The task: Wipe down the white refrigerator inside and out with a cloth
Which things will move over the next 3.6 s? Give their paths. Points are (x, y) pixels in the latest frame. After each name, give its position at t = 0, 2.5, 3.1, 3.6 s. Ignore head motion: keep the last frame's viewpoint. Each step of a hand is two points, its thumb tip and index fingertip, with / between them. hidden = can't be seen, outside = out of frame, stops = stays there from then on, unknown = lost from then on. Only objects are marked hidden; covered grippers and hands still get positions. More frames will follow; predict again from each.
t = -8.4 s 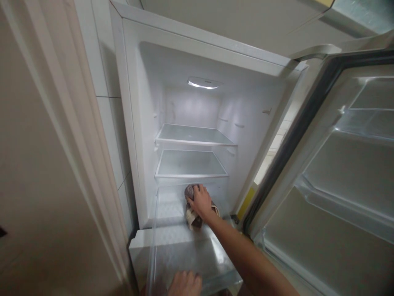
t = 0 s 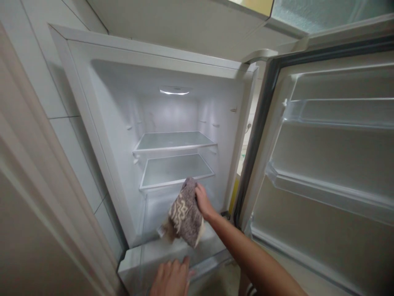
brown and cream patterned cloth: (185, 214) (201, 231) (189, 226) (189, 222)
clear plastic fridge drawer: (182, 234) (179, 229) stops
left hand: (184, 272)/(186, 259) (178, 261)/(183, 247) (146, 267)/(149, 252) (143, 266)/(143, 257)
right hand: (192, 188)/(185, 185) (200, 241)/(191, 234) (190, 223)/(186, 211) (189, 218)/(187, 208)

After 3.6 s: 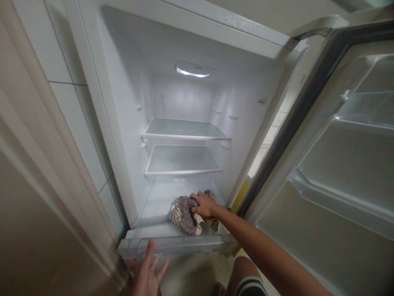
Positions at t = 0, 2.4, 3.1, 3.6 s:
brown and cream patterned cloth: (191, 215) (191, 212) (184, 207) (174, 239)
clear plastic fridge drawer: (179, 220) hidden hidden (180, 228)
right hand: (191, 211)/(190, 200) (179, 216)/(180, 198) (168, 207)/(170, 197) (166, 251)/(159, 250)

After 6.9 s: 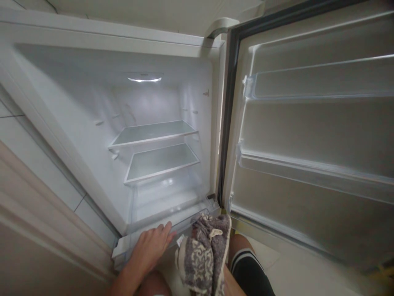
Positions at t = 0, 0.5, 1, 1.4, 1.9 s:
brown and cream patterned cloth: hidden hidden (170, 209) (147, 203) (143, 229)
clear plastic fridge drawer: (165, 210) (167, 214) (171, 223) (176, 224) (171, 222)
left hand: (170, 232)/(170, 228) (173, 241)/(172, 233) (169, 251)/(177, 240) (175, 258)/(183, 248) (179, 250)/(179, 239)

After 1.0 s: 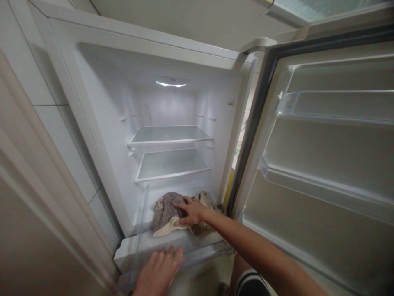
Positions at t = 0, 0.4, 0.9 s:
brown and cream patterned cloth: (179, 215) (155, 206) (149, 232)
left hand: (173, 261)/(181, 250) (178, 269)/(186, 259) (183, 261)/(185, 248)
right hand: (178, 223)/(174, 200) (151, 201)/(151, 189) (128, 252)/(133, 245)

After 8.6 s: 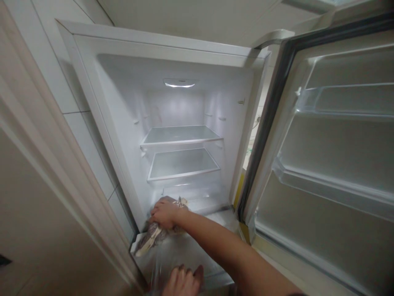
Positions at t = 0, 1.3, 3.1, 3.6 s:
brown and cream patterned cloth: (160, 224) (193, 204) hidden (208, 236)
clear plastic fridge drawer: hidden (186, 231) (182, 206) (183, 206)
right hand: (158, 228)/(153, 226) (183, 205)/(184, 192) unknown

